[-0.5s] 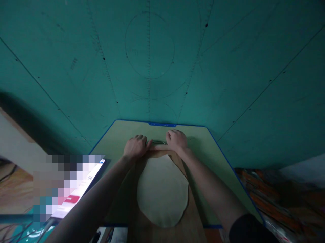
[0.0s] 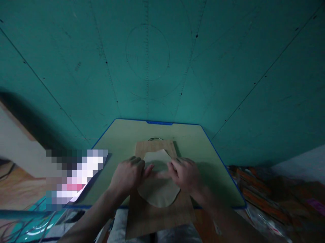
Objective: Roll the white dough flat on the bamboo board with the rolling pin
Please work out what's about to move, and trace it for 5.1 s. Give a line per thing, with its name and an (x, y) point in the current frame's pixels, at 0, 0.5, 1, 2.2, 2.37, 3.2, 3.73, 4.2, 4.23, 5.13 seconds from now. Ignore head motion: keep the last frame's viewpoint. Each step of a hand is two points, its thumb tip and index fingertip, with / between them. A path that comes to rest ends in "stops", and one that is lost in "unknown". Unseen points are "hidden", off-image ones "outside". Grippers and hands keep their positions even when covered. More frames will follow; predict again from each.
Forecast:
wooden rolling pin: (158, 175) (157, 179) (156, 170) (156, 180) (156, 182) (157, 169) (156, 161) (156, 160) (157, 160) (156, 151)
left hand: (151, 164)/(142, 171) (147, 168)/(147, 158) (148, 154)/(144, 149) (151, 179)/(144, 161) (150, 187)/(143, 165) (151, 166)/(146, 154) (153, 149)/(147, 141) (153, 146)/(145, 140) (153, 149)/(145, 142) unknown
right hand: (168, 162)/(170, 167) (171, 164)/(168, 154) (169, 155)/(167, 151) (167, 180)/(167, 163) (167, 186)/(167, 168) (164, 165)/(166, 152) (162, 149)/(165, 140) (164, 146)/(165, 140) (164, 149)/(165, 141) (163, 136)/(164, 134)

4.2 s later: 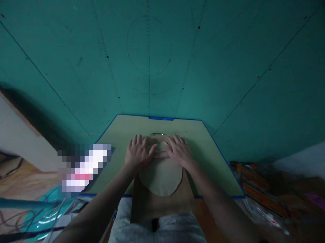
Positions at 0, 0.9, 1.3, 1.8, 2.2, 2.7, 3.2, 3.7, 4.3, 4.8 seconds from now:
wooden rolling pin: (159, 155) (158, 147) (158, 152) (158, 148) (159, 142) (158, 143) (157, 137) (156, 134) (157, 168) (153, 177)
right hand: (166, 144)/(167, 137) (165, 131)/(166, 130) (165, 144)/(168, 135) (165, 134)/(167, 132) (167, 124)/(168, 129) (163, 135)/(166, 131) (165, 125)/(167, 128) (165, 128)/(166, 131) (163, 167)/(163, 165) (164, 179)/(163, 167)

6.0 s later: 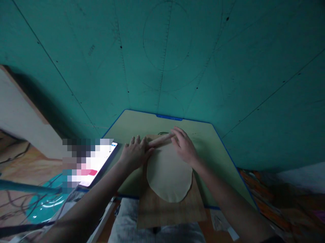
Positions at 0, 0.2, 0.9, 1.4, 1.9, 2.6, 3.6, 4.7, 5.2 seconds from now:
wooden rolling pin: (155, 142) (152, 137) (149, 136) (149, 136) (153, 138) (165, 179) (168, 172) (179, 169) (178, 176)
flat white dough: (169, 171) (169, 171) (169, 169) (168, 168) (168, 168) (172, 156) (170, 157) (175, 160) (175, 159)
bamboo board with metal handle: (170, 180) (170, 180) (170, 180) (170, 180) (170, 178) (171, 166) stops
left hand: (152, 148)/(146, 140) (147, 143)/(144, 142) (146, 141)/(142, 143) (146, 141)/(141, 143) (143, 148)/(142, 146) (148, 183)/(153, 177) (162, 163)/(159, 152) (175, 153)/(174, 144) (170, 166)/(167, 149)
right hand: (174, 138)/(169, 131) (171, 146)/(167, 138) (152, 180)/(153, 159) (165, 213)/(162, 184) (195, 218)/(187, 192) (209, 196)/(209, 174) (176, 170)/(179, 155) (188, 166)/(190, 156) (183, 185)/(188, 166)

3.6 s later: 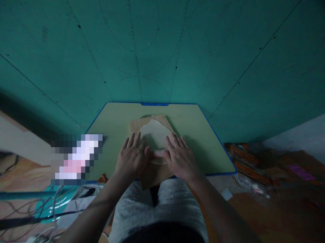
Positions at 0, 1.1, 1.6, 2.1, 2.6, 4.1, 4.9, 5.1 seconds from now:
wooden rolling pin: (156, 154) (166, 150) (165, 156) (156, 166) (144, 150) (148, 151) (139, 157) (133, 159)
flat white dough: (156, 140) (162, 143) (159, 141) (157, 143) (157, 147) (158, 139) (155, 139) (154, 141)
left hand: (148, 147)/(145, 138) (161, 136)/(160, 129) (156, 148)/(152, 134) (148, 191)/(144, 166) (136, 149)/(132, 136) (155, 171)/(157, 158) (152, 186)/(150, 165) (149, 183)/(142, 164)
right hand: (162, 151)/(165, 137) (174, 145)/(176, 137) (170, 162)/(173, 145) (169, 177)/(168, 157) (143, 132)/(142, 124) (135, 130)/(132, 124) (108, 139)/(106, 137) (100, 144)/(98, 145)

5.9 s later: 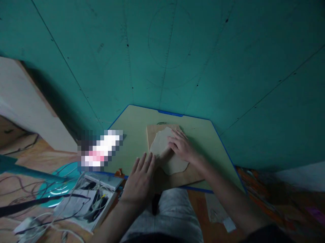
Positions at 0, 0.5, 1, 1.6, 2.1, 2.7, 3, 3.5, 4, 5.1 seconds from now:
wooden rolling pin: (164, 156) (172, 164) (177, 158) (181, 164) (186, 152) (176, 169) (173, 158) (175, 163) (177, 160) (174, 168)
left hand: (149, 176)/(156, 157) (165, 151)/(160, 140) (172, 141)/(169, 134) (177, 153)/(175, 141) (188, 134)/(185, 132) (168, 182)/(166, 160) (170, 154)/(165, 141) (171, 173)/(165, 151) (170, 159)/(165, 144) (167, 178)/(164, 157)
right hand: (168, 144)/(166, 139) (177, 185)/(183, 165) (185, 168)/(186, 155) (181, 172)/(188, 157) (193, 153)/(193, 148) (185, 187)/(188, 168) (183, 150)/(183, 142) (182, 174)/(187, 157) (186, 167)/(187, 155) (181, 190)/(185, 166)

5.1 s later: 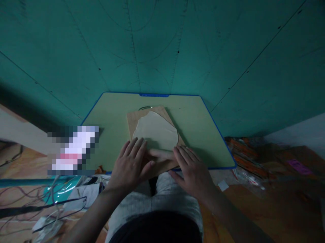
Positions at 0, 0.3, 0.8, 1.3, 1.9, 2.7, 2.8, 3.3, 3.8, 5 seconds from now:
wooden rolling pin: (160, 154) (159, 162) (156, 159) (158, 158) (152, 163) (150, 143) (152, 144) (143, 150) (145, 149) (138, 150)
left hand: (152, 166)/(147, 145) (148, 173)/(145, 151) (144, 167)/(145, 148) (148, 158)/(149, 141) (142, 163)/(144, 146) (140, 132)/(139, 135) (143, 124)/(143, 127) (138, 127)/(138, 118) (136, 130)/(137, 121) (139, 129)/(139, 120)
right hand: (169, 174)/(172, 150) (173, 184)/(171, 161) (172, 179)/(168, 159) (180, 170)/(167, 151) (171, 183)/(157, 162) (171, 154)/(153, 144) (168, 152)/(157, 144) (148, 160)/(146, 141) (154, 160)/(147, 144) (134, 189)/(121, 167)

